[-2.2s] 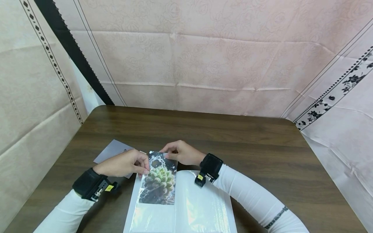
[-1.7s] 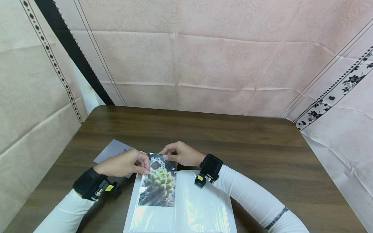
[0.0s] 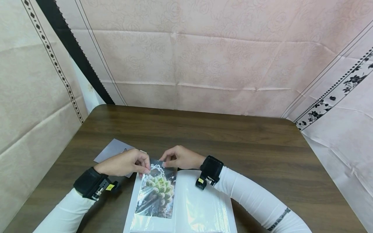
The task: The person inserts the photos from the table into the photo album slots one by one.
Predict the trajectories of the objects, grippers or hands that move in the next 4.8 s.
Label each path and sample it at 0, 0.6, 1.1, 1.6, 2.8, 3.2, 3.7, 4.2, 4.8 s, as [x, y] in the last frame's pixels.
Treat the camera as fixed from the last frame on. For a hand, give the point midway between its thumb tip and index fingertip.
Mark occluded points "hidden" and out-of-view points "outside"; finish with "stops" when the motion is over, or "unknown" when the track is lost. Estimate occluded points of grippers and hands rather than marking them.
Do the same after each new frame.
succulent plant photo: [157, 188] [156, 196] [154, 200] stops
gray cat photo: [118, 153] [118, 153] [118, 153] [118, 153] [118, 153] [122, 157] [123, 156] [125, 151] [139, 136]
left hand: [147, 171] [147, 171] [147, 171] [146, 172] [114, 148] [111, 150] [110, 150] [114, 141] [123, 130]
right hand: [160, 165] [159, 171] [158, 173] [158, 175] [182, 176] [189, 175] [194, 176] [194, 175] [198, 175]

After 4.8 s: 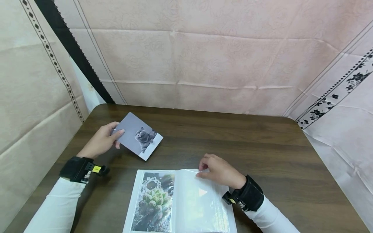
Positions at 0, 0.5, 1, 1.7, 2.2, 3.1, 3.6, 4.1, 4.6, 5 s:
gray cat photo: [137, 136] [150, 134] [168, 135] [178, 138] [181, 145] [183, 144] [181, 146] [183, 148] stops
left hand: [123, 129] [133, 128] [150, 129] [160, 133] [163, 139] [166, 139] [164, 141] [169, 141] stops

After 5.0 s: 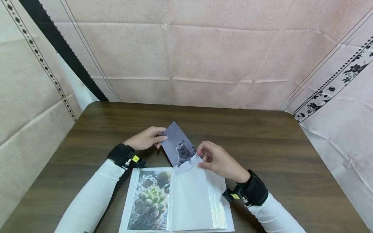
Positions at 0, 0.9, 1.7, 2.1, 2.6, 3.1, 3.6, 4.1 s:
gray cat photo: [179, 148] [183, 149] [185, 150] [187, 153] [187, 156] [187, 160] [188, 164] [188, 170]
left hand: [163, 139] [173, 130] [173, 133] [176, 135] [177, 137] [177, 141] [178, 143] [179, 147]

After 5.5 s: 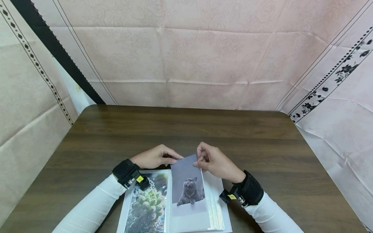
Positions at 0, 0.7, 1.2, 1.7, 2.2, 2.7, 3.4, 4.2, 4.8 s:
succulent plant photo: [147, 202] [147, 202] [147, 202] [147, 202] [147, 202] [147, 202] [147, 202] [153, 199] [165, 197]
gray cat photo: [188, 184] [189, 187] [190, 193] [190, 194] [194, 198] stops
white photo album: [171, 202] [171, 202] [171, 202] [171, 202] [171, 202] [171, 202] [174, 201] [176, 201] [181, 200]
left hand: [179, 161] [180, 164] [181, 167] [183, 170] [169, 164] [151, 170] [149, 169] [149, 163] [158, 162]
right hand: [195, 162] [195, 162] [195, 162] [195, 162] [196, 162] [197, 165] [198, 168] [199, 171] [199, 171]

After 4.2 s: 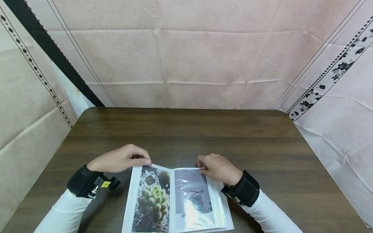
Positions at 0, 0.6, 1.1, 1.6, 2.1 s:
succulent plant photo: [153, 199] [164, 197] hidden hidden hidden
white photo album: [175, 201] [181, 200] [193, 200] [195, 198] [196, 196]
left hand: [148, 164] [157, 163] [172, 163] [183, 161] [197, 164]

